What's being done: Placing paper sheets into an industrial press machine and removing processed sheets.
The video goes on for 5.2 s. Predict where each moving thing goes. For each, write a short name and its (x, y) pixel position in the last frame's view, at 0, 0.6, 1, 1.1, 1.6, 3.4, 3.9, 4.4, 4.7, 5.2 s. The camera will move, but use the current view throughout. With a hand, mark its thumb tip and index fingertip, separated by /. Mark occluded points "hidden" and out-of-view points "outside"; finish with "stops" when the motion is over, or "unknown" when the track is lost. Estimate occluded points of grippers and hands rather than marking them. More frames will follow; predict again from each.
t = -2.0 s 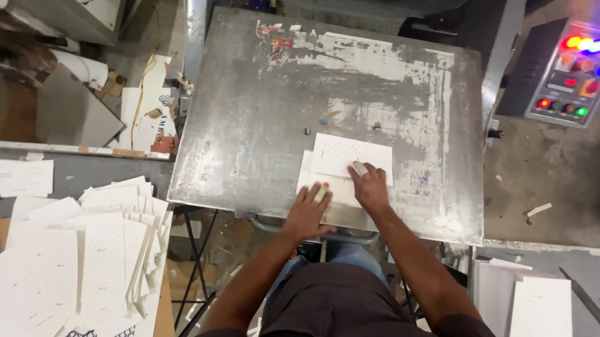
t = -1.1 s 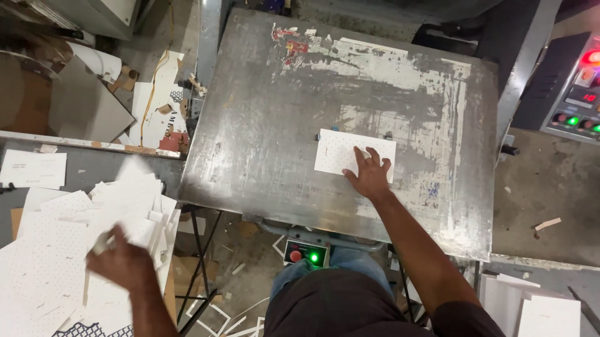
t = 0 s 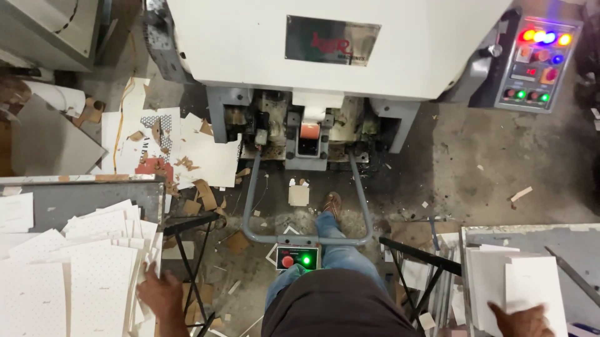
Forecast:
white paper sheet: hidden hidden (346, 72) (346, 72) (324, 191) hidden hidden (97, 289) stops
white paper sheet: (535, 292) (535, 295) (582, 269) (555, 231) (344, 159) hidden hidden hidden (342, 129) (318, 198)
white paper sheet: hidden hidden (538, 295) (538, 295) (538, 295) (538, 295) (536, 298) (563, 261) (477, 167) (337, 157)
left hand: (165, 272)/(150, 264) (212, 232)/(208, 215) (293, 177)/(299, 164) (318, 168)/(323, 151) (325, 234)/(318, 201) (207, 267)/(197, 251) (217, 254)/(214, 240) (265, 193)/(271, 178) (336, 170)/(336, 143) (312, 234)/(309, 209)
right hand: (494, 299)/(540, 296) (505, 310)/(516, 315) (564, 302)/(569, 297) (555, 273)/(557, 267) (355, 179)/(345, 167) (480, 244)/(503, 233) (496, 315)/(530, 311) (570, 310)/(570, 305) (489, 196)/(485, 188) (347, 179)/(338, 165)

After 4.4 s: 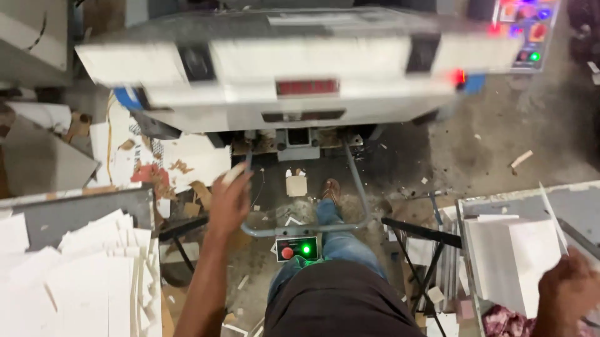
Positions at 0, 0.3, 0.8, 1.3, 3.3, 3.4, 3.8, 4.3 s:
white paper sheet: hidden (308, 113) (297, 186) (244, 211) (62, 301) stops
white paper sheet: (553, 220) (456, 137) (317, 144) (310, 138) hidden hidden (315, 94) (302, 194)
white paper sheet: (534, 257) (534, 257) (534, 257) (534, 257) hidden (563, 205) (448, 99) (309, 146)
left hand: (246, 188)/(249, 171) (317, 157)/(314, 130) (302, 224)/(297, 200) (233, 233)/(241, 218) (225, 221)/(222, 208) (243, 191)/(243, 175) (326, 136)/(320, 110) (301, 223)/(299, 202)
right hand: (564, 268)/(564, 263) (471, 164)/(467, 156) (331, 165)/(320, 152) (323, 159)/(312, 146) unknown

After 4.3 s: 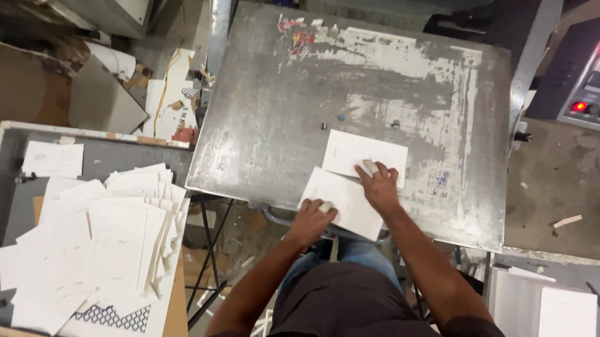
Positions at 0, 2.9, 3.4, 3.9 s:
white paper sheet: (343, 202) (122, 259) stops
white paper sheet: (366, 158) (407, 47) (349, 167) (321, 218)
white paper sheet: (568, 314) hidden (401, 158) (365, 155)
left hand: (331, 228)/(334, 207) (343, 159)/(353, 144) (361, 219)/(355, 185) (302, 234)/(314, 222)

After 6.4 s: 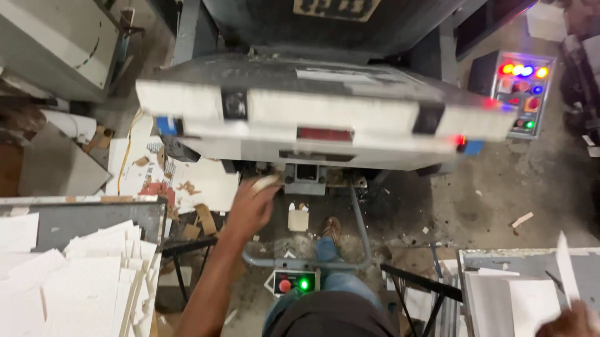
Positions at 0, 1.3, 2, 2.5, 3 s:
white paper sheet: (333, 76) (211, 230) (92, 287) hidden hidden
white paper sheet: (566, 270) (326, 168) (342, 111) hidden hidden
white paper sheet: (534, 304) (534, 304) (534, 304) (534, 304) (547, 312)
left hand: (269, 199)/(277, 187) (181, 254)/(185, 235) (138, 329)/(116, 324) unknown
right hand: (594, 288)/outside (325, 192)/(323, 172) (350, 146)/(361, 124) (496, 285)/(549, 278) (525, 325)/(528, 318)

